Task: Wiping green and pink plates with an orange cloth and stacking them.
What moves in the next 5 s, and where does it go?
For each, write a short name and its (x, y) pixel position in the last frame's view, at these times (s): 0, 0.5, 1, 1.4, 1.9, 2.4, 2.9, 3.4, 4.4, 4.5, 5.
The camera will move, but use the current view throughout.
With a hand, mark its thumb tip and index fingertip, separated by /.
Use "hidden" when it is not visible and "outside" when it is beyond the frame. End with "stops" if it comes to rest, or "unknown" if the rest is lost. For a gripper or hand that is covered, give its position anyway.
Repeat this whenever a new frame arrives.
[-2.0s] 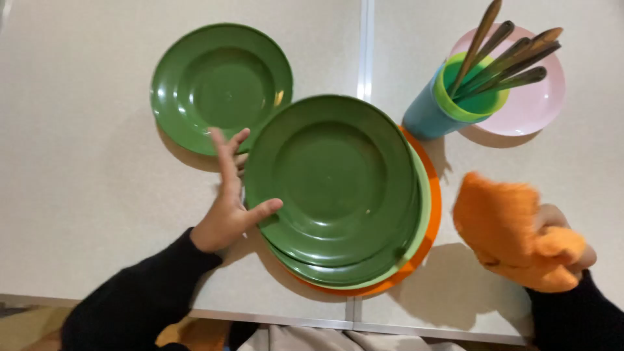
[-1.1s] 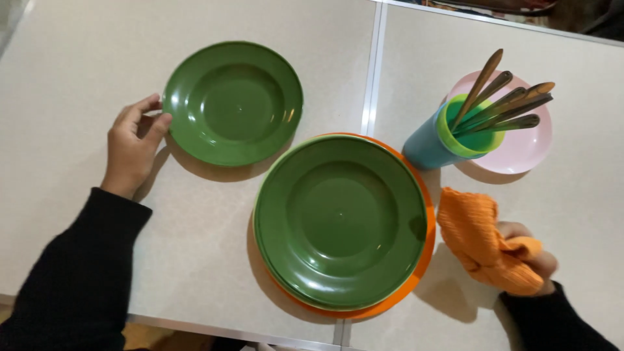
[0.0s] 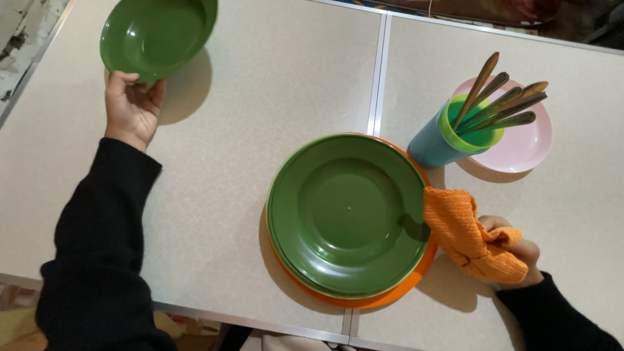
dark green plate: (159, 29) (318, 42) (349, 159) (367, 172) (365, 182) (383, 182) (380, 192) (378, 202) (379, 149) (380, 152) (379, 154)
orange cloth: (471, 236) (462, 238) (481, 245) (427, 211) (339, 199) (373, 144) (400, 179) (359, 235) (380, 181) (364, 190) (366, 201)
left hand: (137, 75)/(130, 57) (264, 83)/(281, 66) (270, 125)/(304, 129) (285, 153)/(323, 144) (293, 165)/(330, 146) (304, 183)/(338, 158) (305, 185)/(339, 158) (307, 185)/(341, 158) (317, 190)/(328, 148) (315, 191)/(326, 149) (315, 195)/(325, 155)
right hand: (503, 243)/(481, 231) (496, 247)/(477, 236) (520, 257)/(500, 249) (471, 237)/(445, 205) (355, 233)/(331, 207) (405, 185)/(367, 158) (421, 213)/(394, 199) (402, 256)/(369, 251) (394, 232)/(371, 206) (386, 244)/(354, 211) (390, 244)/(362, 215)

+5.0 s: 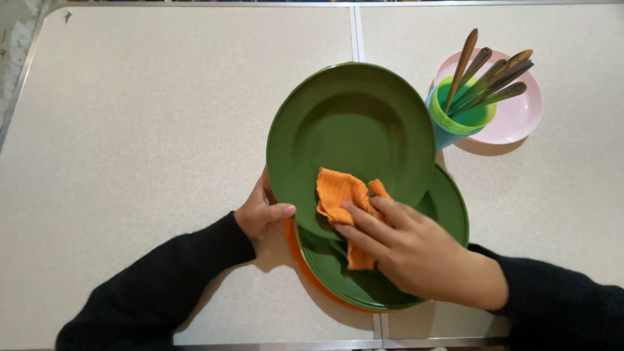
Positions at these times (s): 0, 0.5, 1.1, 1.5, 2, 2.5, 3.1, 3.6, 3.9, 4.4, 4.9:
dark green plate: (351, 152) (342, 155) (357, 203) (334, 180) (352, 194) (365, 212) (358, 194) (357, 187) (339, 171) (321, 158) (291, 134)
orange cloth: (347, 205) (350, 203) (367, 151) (379, 143) (382, 136) (342, 159) (323, 168) (300, 210) (291, 233) (302, 225) (314, 197)
left hand: (294, 208)/(297, 162) (289, 218)/(291, 176) (284, 260)/(300, 210) (272, 249)/(281, 196) (284, 258)/(295, 203) (288, 275)/(303, 204) (295, 276)/(303, 197) (303, 274)/(321, 187) (271, 231)/(317, 210) (261, 218)/(293, 214) (276, 243)/(272, 206)
right hand: (381, 243)/(346, 220) (376, 240)/(344, 217) (359, 183)/(341, 164) (379, 178)/(361, 151) (380, 177)/(363, 152) (350, 204)/(335, 194) (345, 199)/(320, 177) (329, 244)/(302, 229) (337, 261)/(295, 251) (338, 269)/(304, 250) (334, 244)/(308, 218)

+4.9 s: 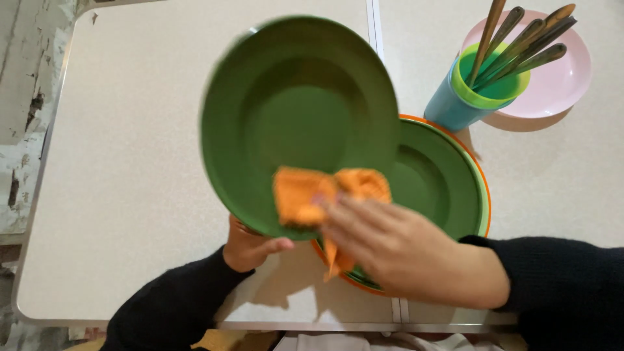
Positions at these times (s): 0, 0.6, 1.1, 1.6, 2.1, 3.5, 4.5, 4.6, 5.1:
dark green plate: (300, 128) (292, 124) (316, 135) (335, 155) (327, 141) (381, 216) (315, 141) (339, 164) (316, 146)
orange cloth: (325, 203) (353, 167) (366, 134) (373, 118) (338, 208) (373, 131) (384, 166) (402, 117) (370, 151)
left hand: (290, 245)/(284, 206) (278, 243)/(270, 202) (279, 254)/(256, 198) (294, 265)/(285, 221) (297, 258)/(299, 219) (305, 285)/(320, 229) (277, 262)/(258, 211) (287, 272)/(296, 235) (271, 253)/(267, 203)
right hand: (348, 253)/(319, 225) (375, 218)/(342, 192) (404, 180)/(366, 155) (382, 152)/(363, 130) (364, 246)/(329, 224) (380, 173)/(362, 141) (420, 194)/(353, 172) (416, 155)/(376, 123) (375, 219)/(358, 165)

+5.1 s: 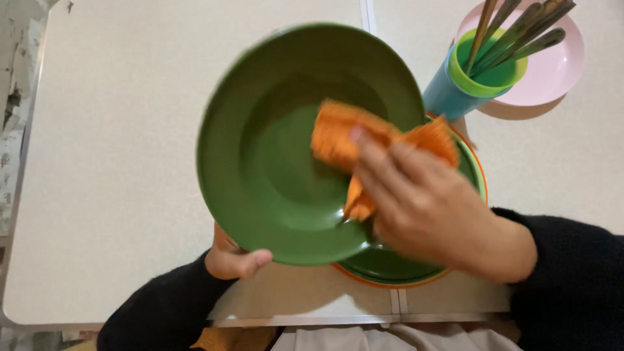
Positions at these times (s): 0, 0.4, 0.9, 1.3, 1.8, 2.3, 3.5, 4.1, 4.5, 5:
dark green plate: (311, 143) (259, 146) (308, 104) (312, 98) (351, 179) (355, 178) (375, 165) (382, 172) (374, 164) (367, 148)
orange cloth: (366, 146) (326, 195) (435, 142) (467, 104) (381, 113) (382, 119) (314, 234) (346, 171) (371, 241) (424, 190)
left hand: (268, 251)/(263, 201) (247, 225)/(226, 188) (226, 166)/(224, 132) (241, 200)/(222, 163) (289, 235)/(293, 209) (296, 243)/(303, 225) (299, 245)/(312, 245) (305, 247)/(310, 220) (292, 220)/(295, 192) (275, 196)/(281, 166)
right hand: (372, 213)/(354, 160) (359, 232)/(337, 214) (403, 113)/(423, 110) (461, 122)/(492, 105) (372, 193)/(369, 148) (382, 172)/(364, 130) (303, 265)/(280, 235) (343, 206)/(330, 170) (349, 278)/(312, 236) (422, 208)/(407, 180)

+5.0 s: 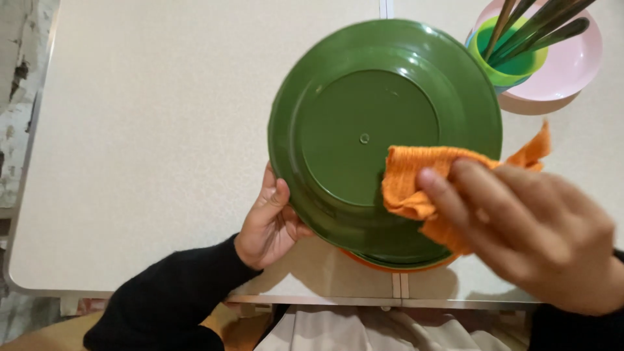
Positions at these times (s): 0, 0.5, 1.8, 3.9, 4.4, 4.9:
dark green plate: (384, 139) (415, 224) (434, 189) (430, 228) stops
orange cloth: (444, 185) (443, 153) (595, 141) (496, 255) (395, 117) (428, 131)
pink plate: (549, 51) (549, 51) (572, 43) (416, 161) (386, 164) (392, 159)
left hand: (284, 184)/(290, 154) (325, 212)/(333, 186) (347, 251)/(382, 233) (331, 154)/(325, 91) (325, 152)/(331, 105) (328, 163)/(331, 109)
right hand: (439, 204)/(427, 175) (381, 194)/(380, 178) (600, 116)/(593, 73) (544, 219)/(518, 201) (399, 176)/(365, 142) (431, 164)/(405, 164)

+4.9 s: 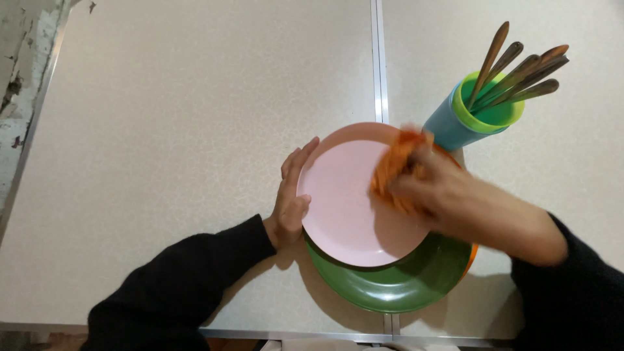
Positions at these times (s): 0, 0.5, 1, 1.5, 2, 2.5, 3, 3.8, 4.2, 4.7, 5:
orange cloth: (401, 171) (355, 249) (371, 215) (386, 179) (392, 162) (375, 159) (399, 226) (352, 175) (337, 213) (338, 201) (339, 180)
pink plate: (369, 194) (367, 202) (363, 202) (359, 194) (356, 182) (364, 196) (365, 195) (376, 196) (373, 203) (375, 200) (377, 195)
left hand: (308, 198)/(313, 146) (305, 197)/(315, 147) (303, 197)/(314, 145) (301, 190)/(308, 138) (300, 189)/(298, 135) (308, 194)/(312, 140) (308, 192)/(313, 141) (309, 182)/(318, 143) (303, 178)/(321, 143) (307, 178)/(323, 142) (308, 182)/(319, 144)
right hand: (404, 201)/(380, 200) (390, 268)/(365, 270) (394, 253)/(371, 235) (385, 203)/(363, 194) (384, 201)/(368, 175) (380, 188)/(358, 178) (407, 245)/(415, 259) (369, 204)/(344, 200) (355, 252)/(347, 254) (365, 230)/(332, 226) (362, 213)/(325, 208)

